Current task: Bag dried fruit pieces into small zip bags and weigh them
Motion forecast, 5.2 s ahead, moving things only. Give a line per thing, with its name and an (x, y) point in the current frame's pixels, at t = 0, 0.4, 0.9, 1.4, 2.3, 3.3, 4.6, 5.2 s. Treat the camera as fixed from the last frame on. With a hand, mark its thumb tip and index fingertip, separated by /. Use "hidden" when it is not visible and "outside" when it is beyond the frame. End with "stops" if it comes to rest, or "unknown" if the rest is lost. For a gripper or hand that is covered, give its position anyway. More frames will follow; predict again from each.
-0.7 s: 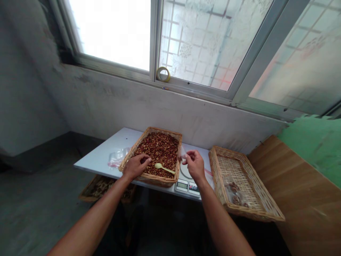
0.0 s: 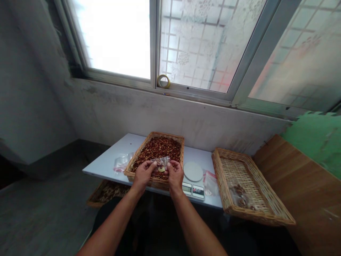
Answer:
small zip bag of dried fruit: (161, 163) (160, 161) (159, 160) (157, 159) (165, 159) (195, 175) (225, 167) (240, 193)
right hand: (168, 163)/(170, 163) (169, 161)/(168, 163) (164, 164)/(167, 166) (164, 164)/(165, 164) (174, 161)/(172, 157) (206, 179)/(204, 180) (230, 172)/(228, 173) (226, 191)/(223, 190)

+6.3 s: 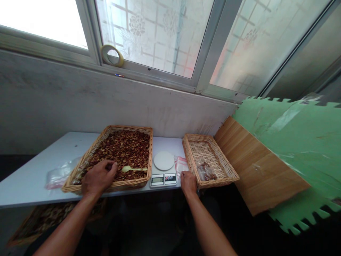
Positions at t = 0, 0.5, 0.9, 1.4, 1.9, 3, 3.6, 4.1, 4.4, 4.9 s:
small clear zip bag with red seal: hidden (184, 169) (167, 163) (145, 178) (140, 188) (140, 193) (138, 192) (139, 189) (136, 194) (130, 200)
left hand: (116, 163)/(114, 164) (116, 163)/(114, 165) (136, 169)/(138, 170) (139, 177)/(139, 178) (138, 188)/(133, 196) (137, 195)/(141, 191) (133, 195)/(132, 200) (134, 192)/(139, 184) (132, 196)/(136, 190) (135, 210)/(137, 184)
right hand: (183, 173)/(181, 174) (186, 170)/(184, 168) (174, 167)/(169, 169) (156, 181)/(153, 181) (149, 183)/(147, 181) (142, 191)/(138, 192) (145, 191)/(143, 192) (141, 190)/(141, 187) (142, 192)/(138, 193) (134, 196)/(137, 190)

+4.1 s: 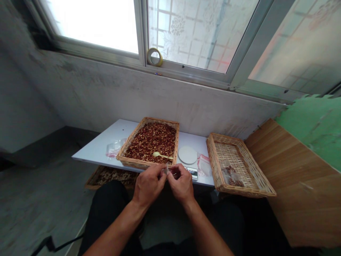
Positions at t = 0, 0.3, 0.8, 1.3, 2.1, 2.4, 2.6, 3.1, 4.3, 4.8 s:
small clear zip bag with red seal: (167, 171) (165, 174) (160, 178) (155, 182) (149, 180) (142, 164) (141, 147) (139, 146) (137, 144) (133, 144)
pale yellow-green plastic spoon: (161, 156) (161, 156) (161, 156) (161, 156) (161, 156) (160, 156) (160, 156) (161, 153) (153, 151) hidden
left hand: (163, 173)/(167, 167) (162, 175)/(165, 171) (163, 187)/(166, 166) (162, 191)/(162, 169) (157, 186)/(157, 175) (150, 167)/(149, 157) (148, 150)/(144, 142) (146, 146)/(141, 140) (143, 144)/(139, 139) (140, 142)/(136, 138)
right hand: (169, 172)/(169, 170) (170, 174)/(166, 174) (164, 176)/(165, 172) (160, 182)/(161, 179) (157, 181)/(154, 181) (169, 160)/(167, 158) (169, 157)/(168, 157) (166, 153)/(162, 154) (152, 151)/(151, 153) unknown

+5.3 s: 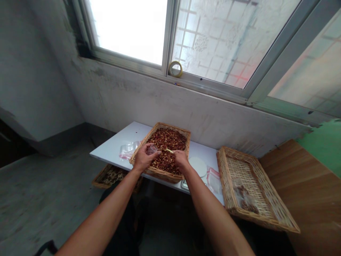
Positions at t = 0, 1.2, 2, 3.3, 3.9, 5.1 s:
pale yellow-green plastic spoon: hidden (172, 152) (167, 154) (163, 149) (173, 152) (170, 151)
left hand: (160, 152)/(154, 144) (157, 150)/(153, 144) (155, 148)/(152, 144) (160, 153)/(157, 145) (149, 141)/(153, 141) (155, 146)/(151, 141)

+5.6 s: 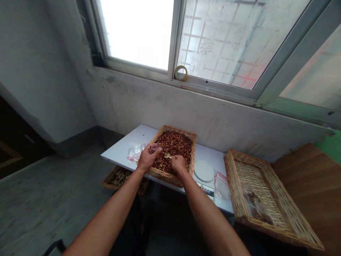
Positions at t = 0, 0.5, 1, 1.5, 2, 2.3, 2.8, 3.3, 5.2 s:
small clear zip bag with red seal: (155, 149) (154, 150) (156, 150) (157, 151) (160, 151) (176, 149) (190, 151) hidden (206, 169)
pale yellow-green plastic spoon: (170, 157) (170, 154) (166, 149) (172, 157) (175, 161) (177, 163) stops
left hand: (161, 149)/(158, 145) (162, 151)/(158, 145) (163, 152)/(160, 146) (164, 154)/(160, 147) (163, 156)/(160, 145) (161, 151)/(160, 146) (164, 154)/(163, 150) (167, 155)/(165, 153) (168, 156)/(166, 155)
right hand: (173, 158)/(170, 161) (174, 156)/(171, 157) (170, 151)/(166, 151) (172, 156)/(173, 153) (168, 151)/(167, 150) (181, 150)/(179, 146) (198, 151)/(196, 151) unknown

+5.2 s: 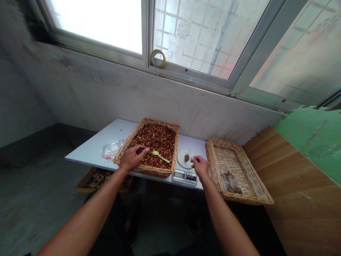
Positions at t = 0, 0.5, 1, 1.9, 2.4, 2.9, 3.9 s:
small clear zip bag with red seal: (189, 158) (157, 145) (156, 148) (156, 147) (170, 146) (210, 153) (229, 178)
left hand: (148, 149)/(147, 149) (149, 146)/(154, 154) (154, 142)/(153, 145) (158, 142)/(155, 143) (156, 150)/(153, 148) (153, 153)/(151, 152) (152, 153)/(152, 154)
right hand: (192, 157)/(192, 159) (163, 147)/(162, 151) (158, 148)/(159, 155) (159, 150)/(157, 157) (176, 150)/(174, 153) (217, 155)/(215, 157) (203, 178)/(203, 170)

